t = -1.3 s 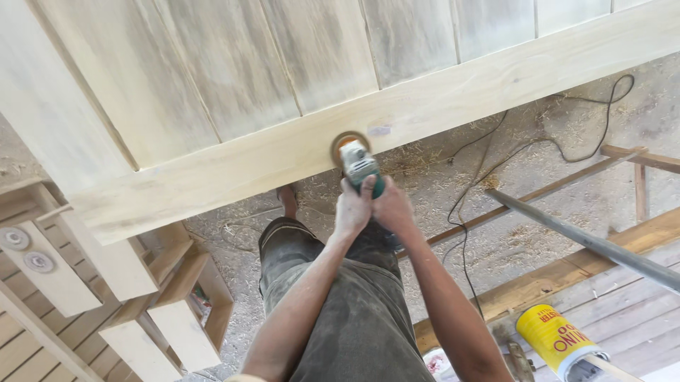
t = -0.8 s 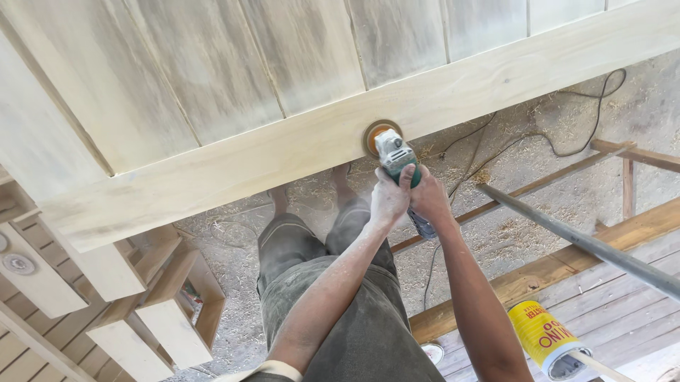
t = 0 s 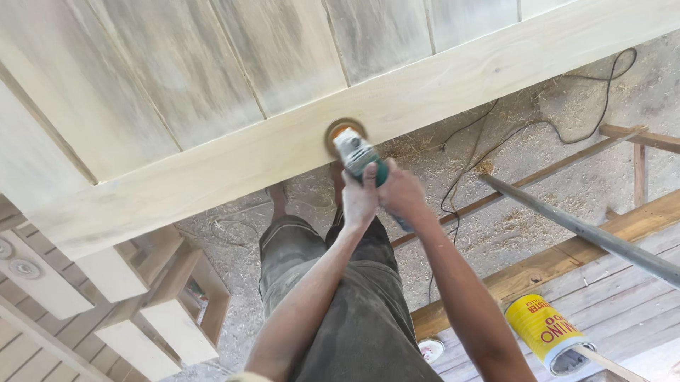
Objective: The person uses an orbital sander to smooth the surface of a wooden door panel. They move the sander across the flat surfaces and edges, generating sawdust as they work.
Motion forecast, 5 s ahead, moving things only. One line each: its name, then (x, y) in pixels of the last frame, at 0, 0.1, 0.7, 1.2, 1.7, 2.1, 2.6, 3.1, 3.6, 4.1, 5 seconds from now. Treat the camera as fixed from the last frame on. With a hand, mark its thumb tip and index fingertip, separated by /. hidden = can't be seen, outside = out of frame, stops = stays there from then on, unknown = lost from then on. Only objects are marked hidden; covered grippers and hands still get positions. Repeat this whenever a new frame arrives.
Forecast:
teal corded disc sander: (370, 170) (386, 164) (442, 133) (372, 177) (436, 141) (323, 162) (399, 139) (419, 132) (331, 154) (455, 107) (390, 164)
left hand: (369, 166)/(354, 168) (388, 158)/(369, 163) (452, 131)/(419, 136) (373, 176)/(358, 177) (450, 134)/(418, 140) (328, 156)/(320, 157) (403, 133)/(379, 140) (426, 130)/(399, 134) (329, 152)/(316, 149) (472, 91)/(440, 105) (390, 160)/(372, 160)
right hand: (366, 185)/(382, 175) (383, 175)/(398, 168) (427, 149)/(434, 147) (373, 188)/(390, 180) (431, 155)/(443, 149) (332, 175)/(350, 164) (399, 154)/(414, 146) (406, 149)/(416, 149) (339, 172)/(355, 158) (454, 119)/(462, 117) (387, 172)/(404, 169)

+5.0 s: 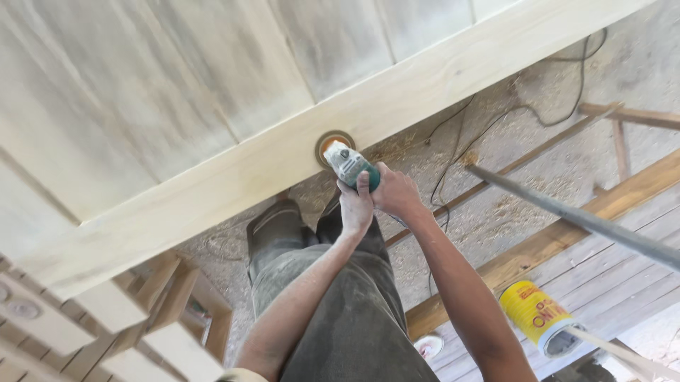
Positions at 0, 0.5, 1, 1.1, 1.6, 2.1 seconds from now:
teal corded disc sander: (362, 176) (474, 112) (514, 138) (514, 143) (450, 66) outside
left hand: (362, 174)/(347, 173) (489, 108)/(457, 113) (488, 216)/(508, 179) (494, 219)/(493, 176) (461, 138)/(425, 105) (277, 329)/(266, 322)
right hand: (360, 185)/(376, 180) (465, 122)/(475, 123) (506, 131)/(484, 135) (510, 132)/(486, 134) (427, 69)/(422, 60) outside

